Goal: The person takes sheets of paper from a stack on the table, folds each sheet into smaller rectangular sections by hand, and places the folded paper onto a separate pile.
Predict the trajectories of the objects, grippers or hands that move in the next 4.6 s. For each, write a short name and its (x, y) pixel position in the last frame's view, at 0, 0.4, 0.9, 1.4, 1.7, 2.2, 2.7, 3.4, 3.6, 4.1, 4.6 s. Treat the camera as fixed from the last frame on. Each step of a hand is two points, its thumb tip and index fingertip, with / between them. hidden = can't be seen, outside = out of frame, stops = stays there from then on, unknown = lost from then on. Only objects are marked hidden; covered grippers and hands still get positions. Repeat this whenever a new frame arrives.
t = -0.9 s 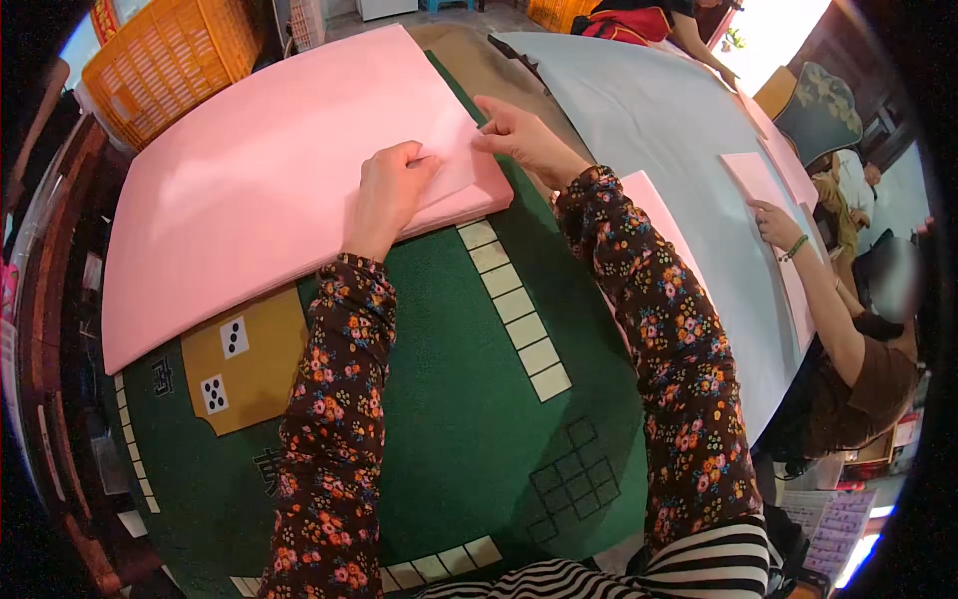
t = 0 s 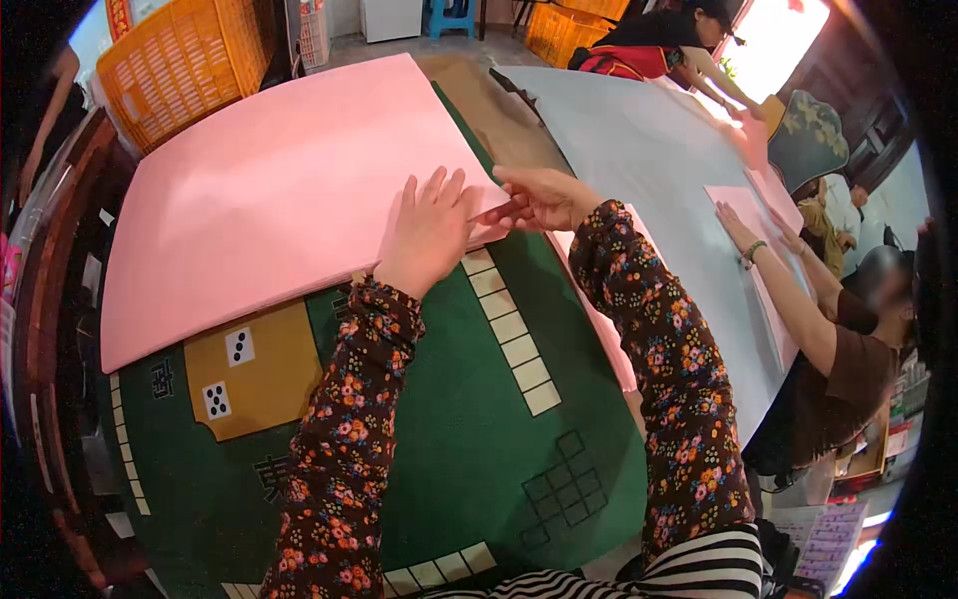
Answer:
large pink paper sheet: (287, 183) (285, 185) (259, 188) (251, 188) (242, 197) (285, 186) (314, 327) (352, 445) (348, 472) (347, 494) (340, 530)
left hand: (467, 222)/(469, 191) (461, 219)/(458, 194) (473, 203)/(495, 211) (351, 209)/(355, 197) (234, 278)/(229, 259) (212, 249)/(209, 234) (152, 285)/(134, 255) (419, 547)/(419, 534) (397, 566)/(398, 550) outside outside
right hand: (495, 170)/(496, 196) (490, 194)/(491, 205) (485, 194)/(493, 204) (495, 183)/(501, 195) (508, 179)/(515, 189) (604, 226)/(610, 234) (524, 498)/(514, 491) (460, 559)/(446, 557) (445, 555)/(418, 556) (466, 475)/(452, 464) (592, 455)/(577, 444)

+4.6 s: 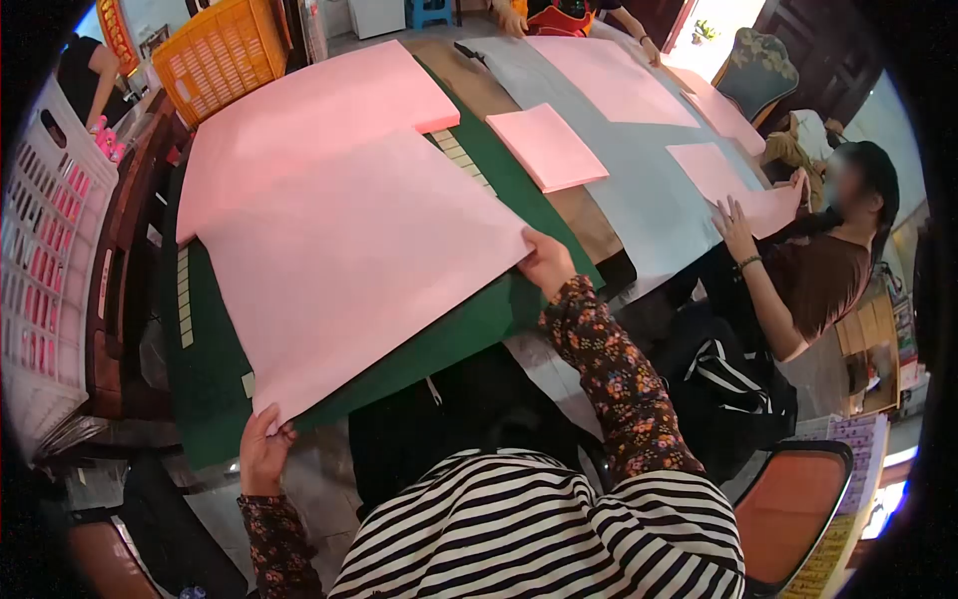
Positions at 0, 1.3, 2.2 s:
large pink paper sheet: (352, 247) (340, 283) (332, 284)
left hand: (271, 405)/(273, 398) (238, 434)/(243, 435) (233, 436)/(238, 438)
right hand: (523, 227)/(514, 226) (515, 300)/(498, 287) (516, 345)/(497, 308)

